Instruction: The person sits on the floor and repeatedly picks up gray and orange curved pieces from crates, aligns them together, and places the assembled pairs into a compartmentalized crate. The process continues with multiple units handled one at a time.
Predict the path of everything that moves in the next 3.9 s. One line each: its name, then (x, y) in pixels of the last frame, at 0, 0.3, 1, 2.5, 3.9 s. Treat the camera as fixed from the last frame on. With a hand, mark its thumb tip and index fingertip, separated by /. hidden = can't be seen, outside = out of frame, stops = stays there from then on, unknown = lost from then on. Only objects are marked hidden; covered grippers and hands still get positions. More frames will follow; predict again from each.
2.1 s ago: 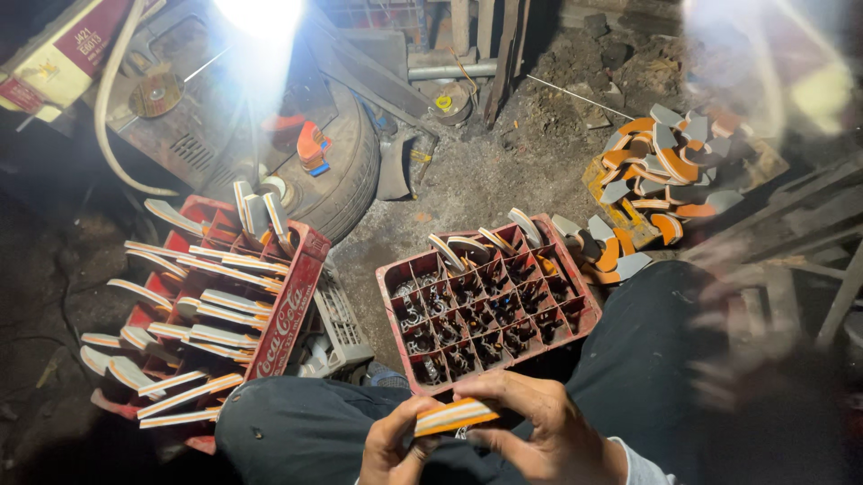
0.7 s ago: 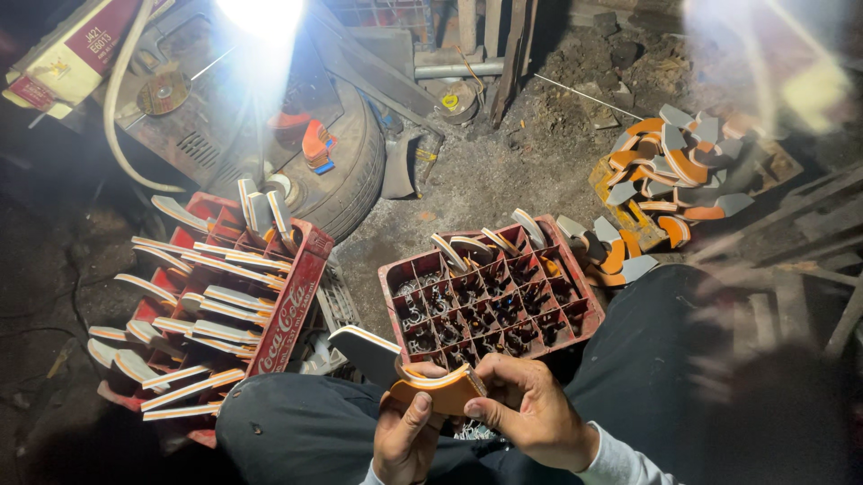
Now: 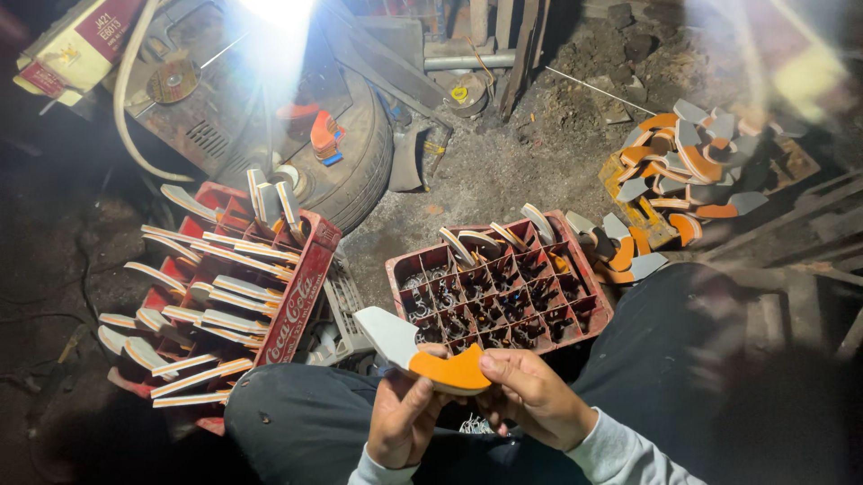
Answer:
gray and orange layered curved piece: (425, 358) (430, 356) (438, 356) (440, 363) (441, 366)
left hand: (422, 379)/(439, 349) (397, 352)/(420, 334) (415, 350)/(439, 347) (418, 346)/(447, 351) (426, 355)/(449, 360)
right hand: (484, 355)/(471, 382) (500, 344)/(478, 378) (477, 370)/(465, 355) (470, 399)/(451, 370) (467, 395)/(454, 379)

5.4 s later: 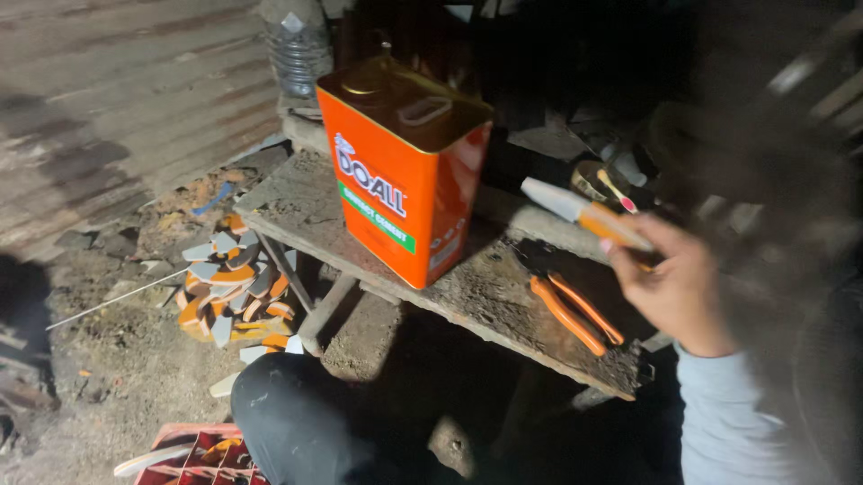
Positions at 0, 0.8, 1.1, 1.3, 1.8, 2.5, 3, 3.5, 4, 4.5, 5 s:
red compartment crate holding small metal parts: (200, 462) (225, 480) outside outside outside outside stops
left hand: (320, 450)/(314, 432) outside outside outside outside outside outside outside outside outside outside
right hand: (604, 243)/(608, 221) (459, 315)/(455, 301) outside outside outside outside outside outside outside outside outside

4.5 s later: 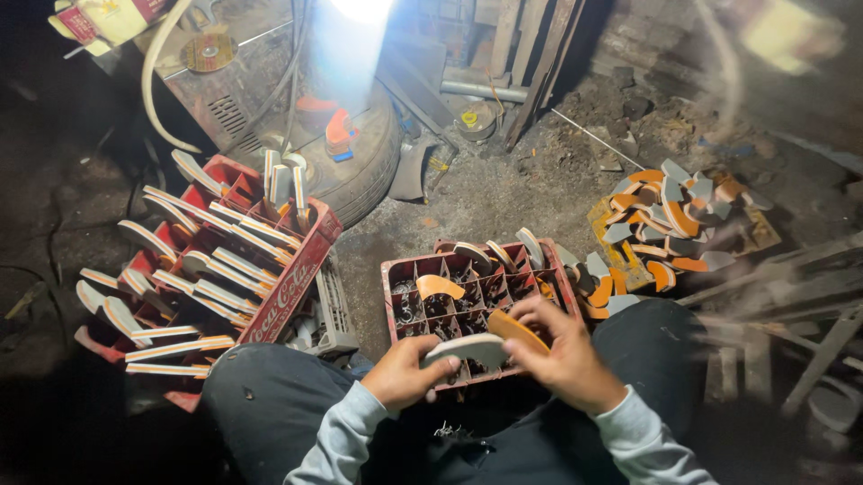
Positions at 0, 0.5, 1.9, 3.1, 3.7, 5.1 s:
gray layered curved piece: (465, 349) (455, 393) (431, 330) (428, 342) (425, 339) (423, 336)
orange curved piece: (516, 333) (469, 368) (461, 367) (444, 375) (432, 374) (434, 376)
left hand: (458, 366)/(454, 366) (444, 416)/(444, 357) (436, 356)/(432, 342) (407, 349)/(416, 336) (392, 343)/(413, 335) (392, 346)/(412, 335)
right hand: (509, 344)/(509, 322) (482, 379)/(466, 360) (465, 392)/(456, 354) (470, 417)/(467, 381) (472, 411)/(463, 376) (468, 423)/(464, 388)

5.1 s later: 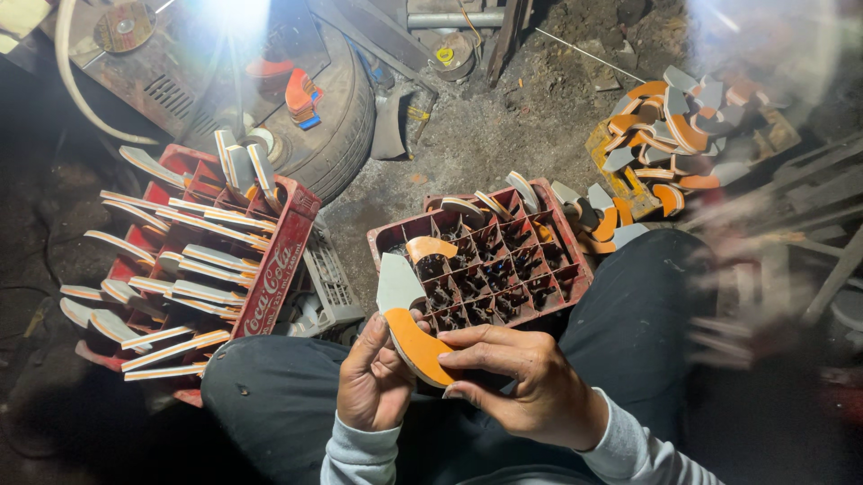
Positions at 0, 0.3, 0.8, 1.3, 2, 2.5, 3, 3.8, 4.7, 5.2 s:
gray layered curved piece: (401, 309) (399, 305) (396, 303) (394, 307) (388, 299) (386, 298) (397, 292) (399, 299) (403, 306) (427, 320)
orange curved piece: (418, 348) (413, 346) (413, 339) (414, 345) (409, 336) (409, 319) (421, 306) hidden hidden hidden
orange curved piece: (431, 247) (431, 247) (431, 247) (431, 247) (431, 247) (431, 247) (431, 247) (426, 246) (467, 257) (474, 294)
left hand: (375, 322)/(397, 307) (370, 318)/(394, 304) (369, 316)/(393, 302) (370, 323)/(387, 305) (360, 314)/(385, 298) (387, 321)/(385, 306) (419, 314)/(411, 306) (403, 315)/(410, 301) (396, 326)/(413, 306) (423, 333)/(435, 320)
right hand: (452, 394)/(443, 360) (454, 410)/(436, 356) (434, 384)/(437, 350) (440, 387)/(441, 360) (457, 386)/(444, 314) (417, 362)/(417, 320) (434, 331)/(428, 308) (464, 269)/(437, 244) (484, 224)/(483, 224) (461, 306)/(463, 278)

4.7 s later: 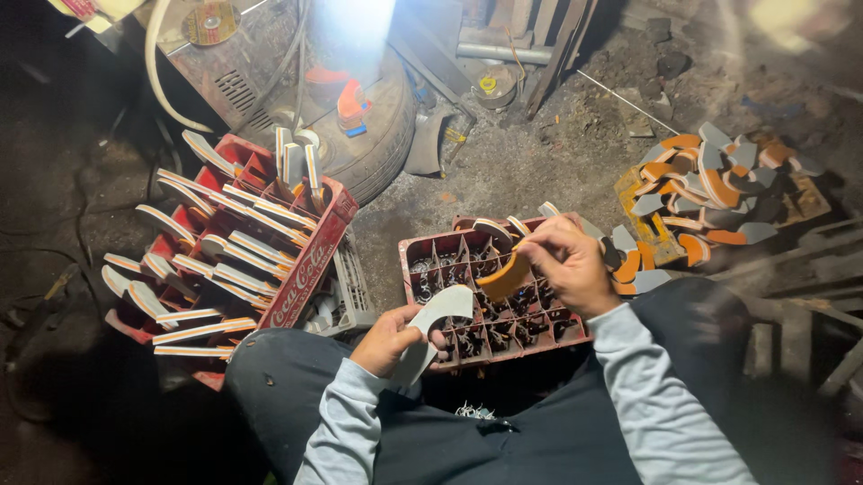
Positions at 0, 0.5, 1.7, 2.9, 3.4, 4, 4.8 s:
gray layered curved piece: (430, 317) (451, 334) (441, 361) (454, 364) stops
orange curved piece: (506, 278) (506, 315) (458, 338) (485, 332) (485, 326) stops
left hand: (421, 335)/(439, 318) (447, 346)/(458, 335) (462, 344)/(475, 346) (455, 343)/(476, 354) stops
right hand: (527, 248)/(524, 248) (492, 325)/(496, 298) (470, 350)/(453, 313) (497, 352)/(509, 304) (497, 344)/(513, 305) (499, 348)/(510, 304) (490, 358)/(510, 291)

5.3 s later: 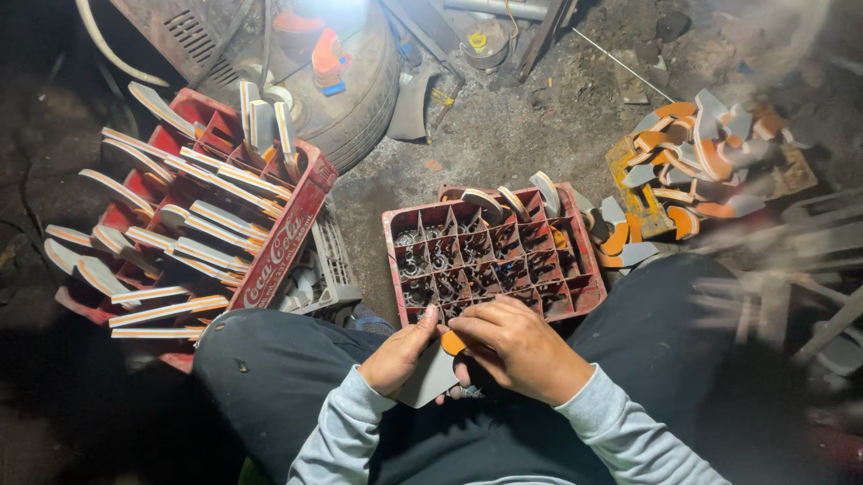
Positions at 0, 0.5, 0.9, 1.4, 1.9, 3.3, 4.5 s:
gray layered curved piece: (434, 366) (440, 368) (449, 350) (484, 298) (479, 313) (490, 303) (465, 310)
orange curved piece: hidden hidden hidden (471, 305) (476, 321) (486, 336) (461, 331)
orange curved piece: (453, 341) (468, 332) (480, 325) (485, 303) (481, 305) (498, 335) (478, 333)
left hand: (430, 306)/(468, 346) (456, 336)/(469, 351) (441, 336)/(465, 335) (435, 307)/(461, 312) (434, 309)/(459, 303) (496, 373)/(487, 345) (460, 341)/(450, 328)
right hand: (470, 350)/(455, 323) (470, 357)/(456, 315) (514, 364)/(502, 308) (501, 347)/(511, 317) (522, 337)/(506, 309) (501, 347)/(501, 323) (490, 374)/(496, 354)

